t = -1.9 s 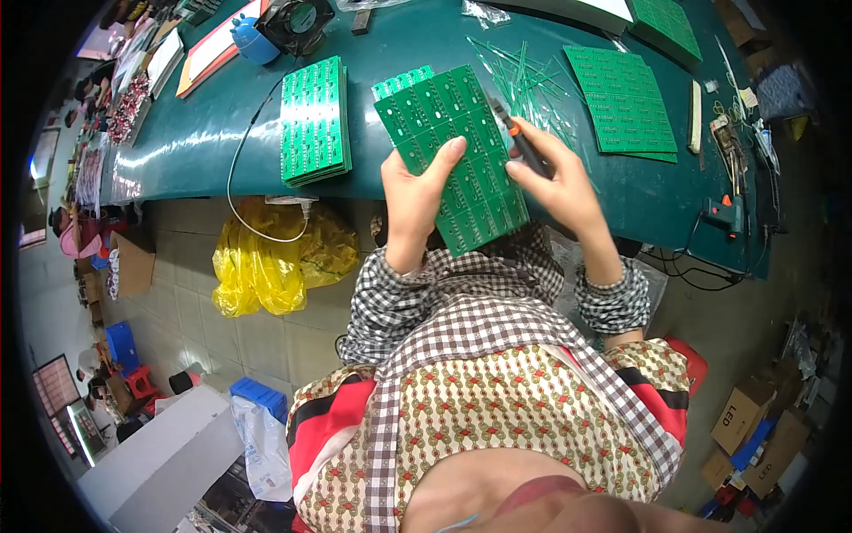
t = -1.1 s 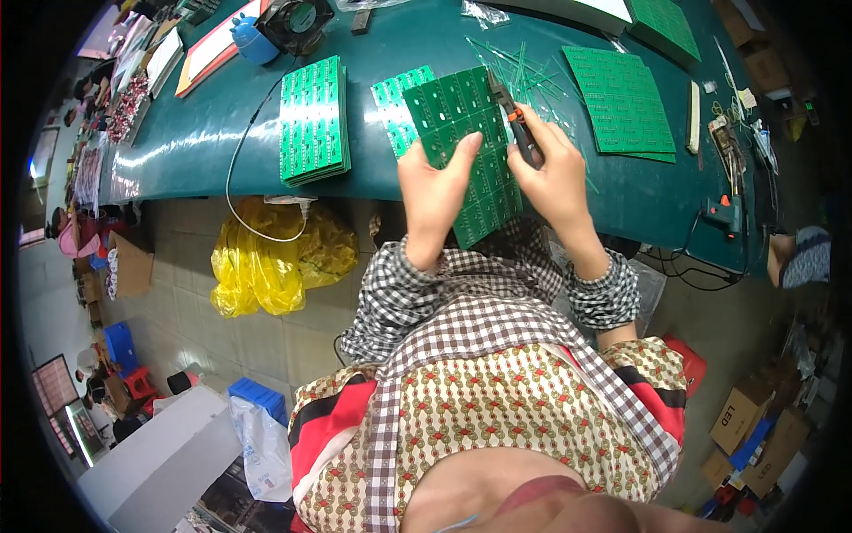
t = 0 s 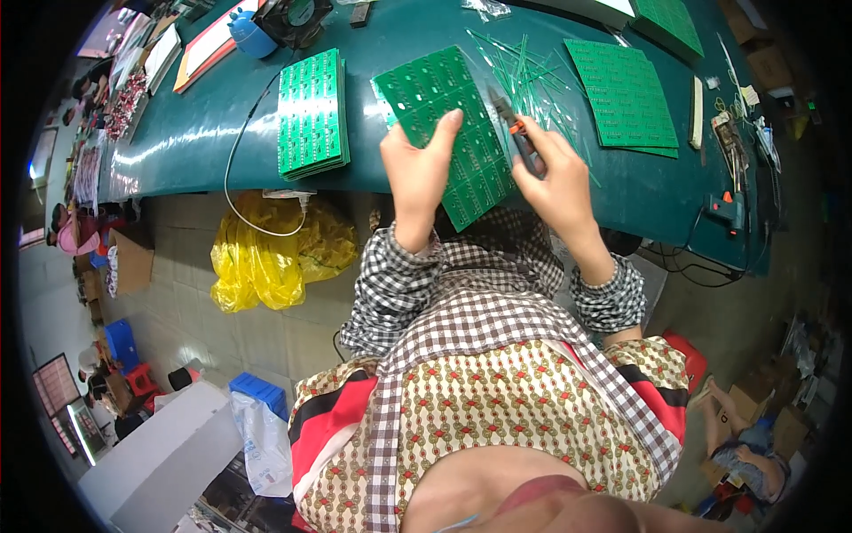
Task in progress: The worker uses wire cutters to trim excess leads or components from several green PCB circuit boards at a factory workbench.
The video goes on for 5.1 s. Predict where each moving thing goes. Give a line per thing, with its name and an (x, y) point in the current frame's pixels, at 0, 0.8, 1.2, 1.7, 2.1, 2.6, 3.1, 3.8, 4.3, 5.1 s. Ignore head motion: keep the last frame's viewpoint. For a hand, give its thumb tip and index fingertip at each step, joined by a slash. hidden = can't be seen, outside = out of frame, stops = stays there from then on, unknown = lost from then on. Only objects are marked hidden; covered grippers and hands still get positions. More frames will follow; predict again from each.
black and orange wire cutters: (516, 128) (509, 35) (548, 53) (507, 115) (514, 113) (460, 76) (484, 121) (454, 143) (474, 126) (514, 112)
narrow green circuit board: (446, 133) (467, 150) (458, 143) (453, 146) (436, 131) (344, 128) (313, 106) (290, 114) (302, 113) (302, 113)
narrow green circuit board: (389, 94) (389, 94) (389, 94) (389, 94) (389, 94) (389, 94) (389, 94) (389, 94) (429, 119) (456, 104)
left hand: (454, 113)/(447, 107) (468, 121)/(467, 110) (455, 113)/(454, 106) (415, 99)/(448, 101) (438, 184)/(425, 155) (288, 116)/(287, 94) (297, 51)/(304, 41) (319, 146)/(250, 108) (433, 172)/(394, 141) (464, 147)/(452, 118)
right hand: (519, 163)/(521, 120) (498, 67)/(496, 38) (527, 72)/(535, 52) (500, 152)/(495, 123) (504, 137)/(503, 110) (419, 106)/(440, 82) (466, 156)/(483, 115) (457, 181)/(469, 139) (465, 160)/(484, 125) (494, 151)/(489, 116)

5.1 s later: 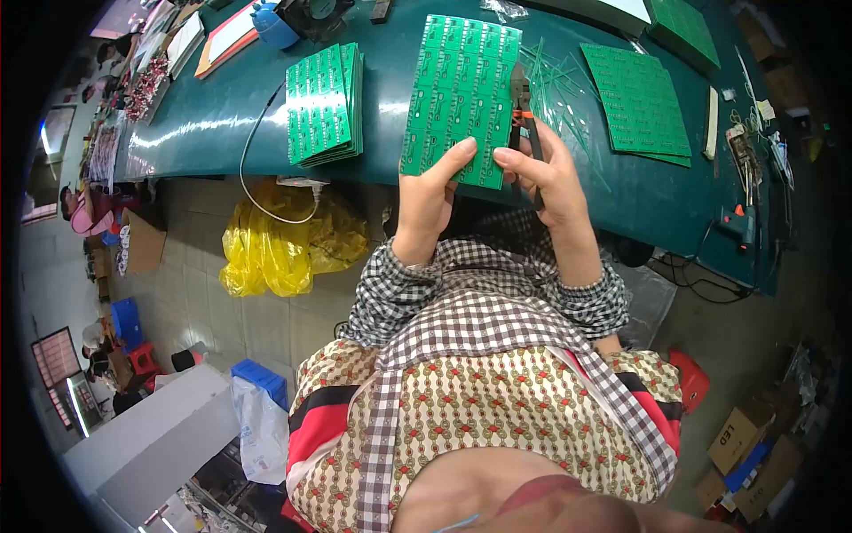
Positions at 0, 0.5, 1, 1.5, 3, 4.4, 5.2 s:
black and orange wire cutters: (522, 115) (504, 197) (498, 192) (492, 183) (510, 122) (506, 93) (515, 84)
narrow green circuit board: (462, 103) (406, 99) (406, 99) (392, 100) (437, 92) (468, 94) (465, 90)
left hand: (471, 147)/(462, 119) (435, 143)/(415, 113) (429, 143)/(406, 115) (433, 142)/(411, 126) (457, 156)/(441, 125) (486, 165)/(473, 147) (472, 164)/(462, 143)
right hand: (500, 151)/(499, 119) (502, 229)/(492, 187) (498, 220)/(483, 186) (487, 211)/(497, 165) (503, 147)/(494, 122) (497, 115)/(514, 83) (499, 105)/(511, 78)

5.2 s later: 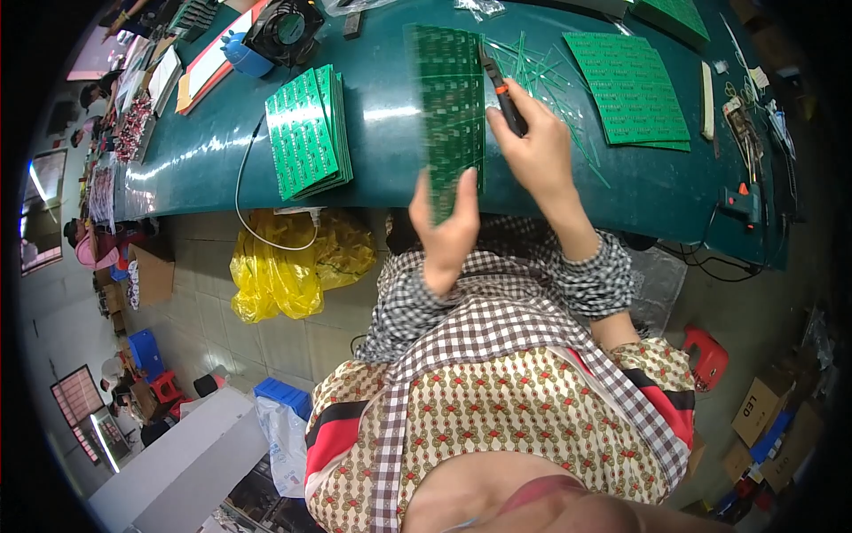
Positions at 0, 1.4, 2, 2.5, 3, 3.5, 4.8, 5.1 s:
black and orange wire cutters: (502, 89) (519, 112) (394, 80) (407, 53) (538, 65) (683, 113) (579, 124) (536, 186)
narrow green circuit board: (450, 117) (355, 123) (221, 201) (316, 122) (269, 162) stops
wide green circuit board panel: (628, 88) (628, 88) (628, 88) (628, 88) (628, 88) (622, 80) (388, 116) (374, 136)
left hand: (468, 177)/(456, 156) (412, 151)/(389, 125) (341, 166)/(318, 150) (330, 116)/(317, 101) (296, 137)/(266, 127) (603, 103)/(588, 83) (427, 168)/(408, 135) (410, 171)/(386, 139)
right hand: (488, 114)/(498, 82) (506, 136)/(510, 114) (377, 128)/(383, 87) (391, 83)/(408, 53) (513, 85)/(536, 52) (669, 124)/(690, 113) (640, 126)/(552, 115) (536, 221)/(527, 172)

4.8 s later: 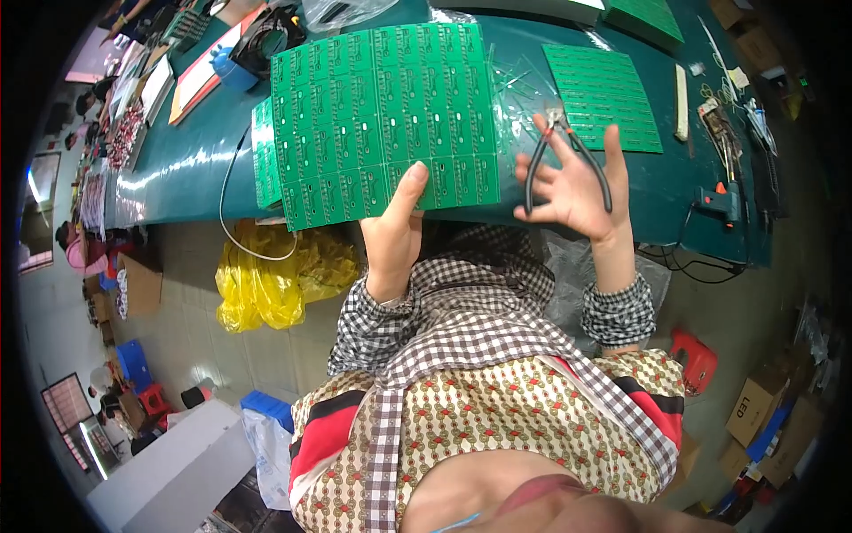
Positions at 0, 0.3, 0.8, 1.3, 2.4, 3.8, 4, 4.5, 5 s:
black and orange wire cutters: (559, 131) (520, 190) (505, 204) (498, 193) (503, 162) (530, 116) (529, 113) (517, 108) (524, 98)
wide green circuit board panel: (383, 123) (370, 142) (376, 143) (360, 151) (382, 142) (416, 132) (419, 133) (418, 139) (420, 130)
left hand: (418, 172)/(401, 142) (402, 175)/(380, 147) (406, 174)/(380, 146) (432, 169)/(401, 150) (451, 172)/(425, 153) (443, 184)/(418, 152) (446, 186)/(419, 151) (479, 182)/(458, 156) (449, 181)/(421, 149)
right hand: (616, 129)/(534, 123) (521, 221)/(512, 178) (507, 234)/(497, 194) (498, 225)/(501, 178) (501, 192)/(508, 149) (528, 139)/(516, 112) (527, 138)/(512, 115) (506, 134)/(529, 98) (521, 122)/(510, 101)

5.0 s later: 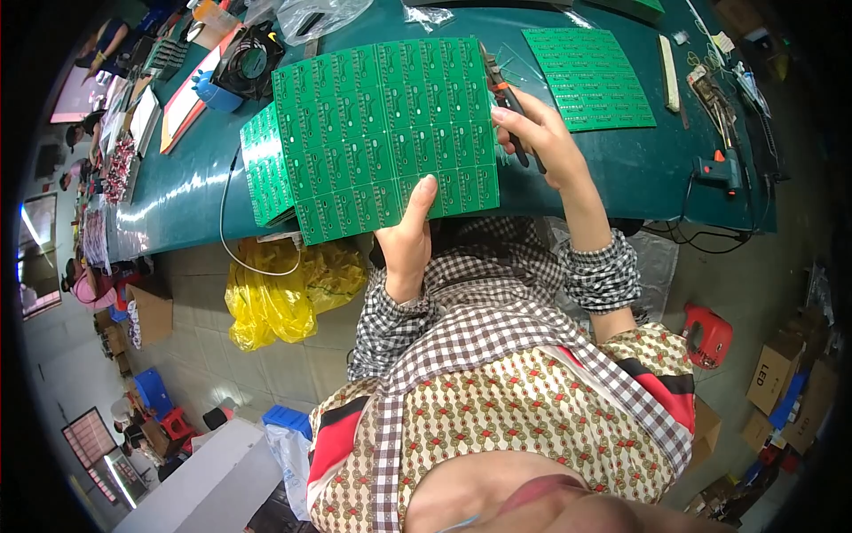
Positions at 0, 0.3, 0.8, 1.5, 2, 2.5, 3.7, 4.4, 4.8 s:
black and orange wire cutters: (499, 87) (500, 84) (505, 152) (498, 147) (527, 139) (682, 157) (648, 151) (513, 222) (506, 204)
wide green circuit board panel: (387, 136) (398, 139) (369, 128) (360, 139) (357, 118) (401, 87) (358, 61) (305, 138) (283, 159)
thin green circuit board edge strip: hidden hidden hidden hidden hidden (640, 154) (648, 128) (644, 142) (644, 142)
left hand: (428, 182)/(398, 152) (460, 176)/(429, 153) (413, 166)/(380, 141) (435, 165)/(398, 143) (398, 160)/(369, 139) (420, 151)/(398, 119) (391, 109)/(362, 85) (352, 171)/(318, 140) (367, 171)/(326, 150)
right hand: (497, 111)/(485, 91) (488, 110)/(508, 77) (510, 179)/(494, 146) (485, 170)/(497, 133) (520, 164)/(525, 139) (667, 169)/(674, 137) (624, 171)/(632, 126) (510, 261)/(490, 206) (504, 233)/(507, 179)

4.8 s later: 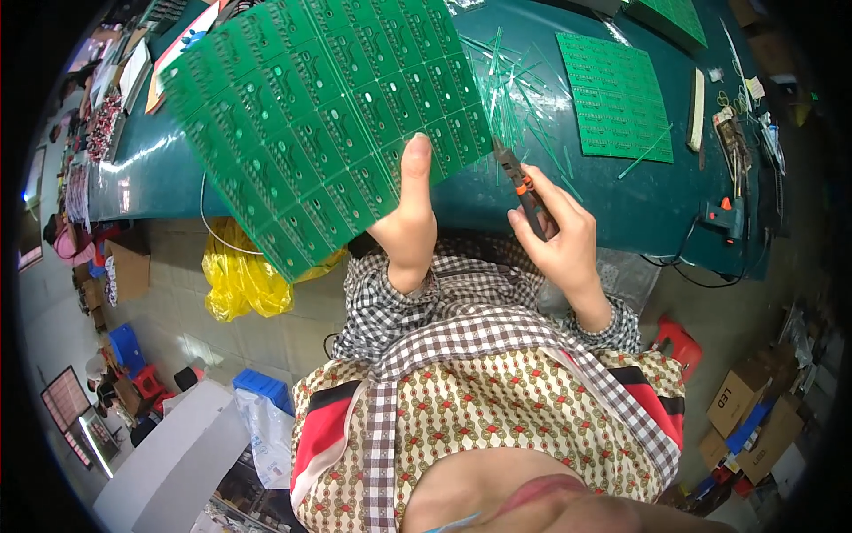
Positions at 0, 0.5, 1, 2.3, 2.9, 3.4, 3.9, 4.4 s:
black and orange wire cutters: (523, 188) (584, 73) (529, 112) (509, 210) (528, 175) (516, 167) (543, 145) (527, 130)
wide green circuit board panel: (333, 120) (408, 146) (380, 115) (341, 147) (374, 142) (367, 154) (395, 129) (388, 137)
left hand: (417, 143)/(376, 117) (345, 180)/(357, 128) (454, 203)/(445, 177) (396, 185)/(362, 152) (422, 189)/(382, 151) (457, 190)/(430, 162) (439, 194)/(401, 149) (468, 190)/(441, 160)
right hand: (518, 213)/(528, 166) (579, 93)/(565, 66) (498, 120)/(486, 112) (501, 241)/(503, 189) (525, 213)/(516, 162) (507, 197)/(525, 148) (550, 176)/(526, 133) (520, 158)/(536, 117)

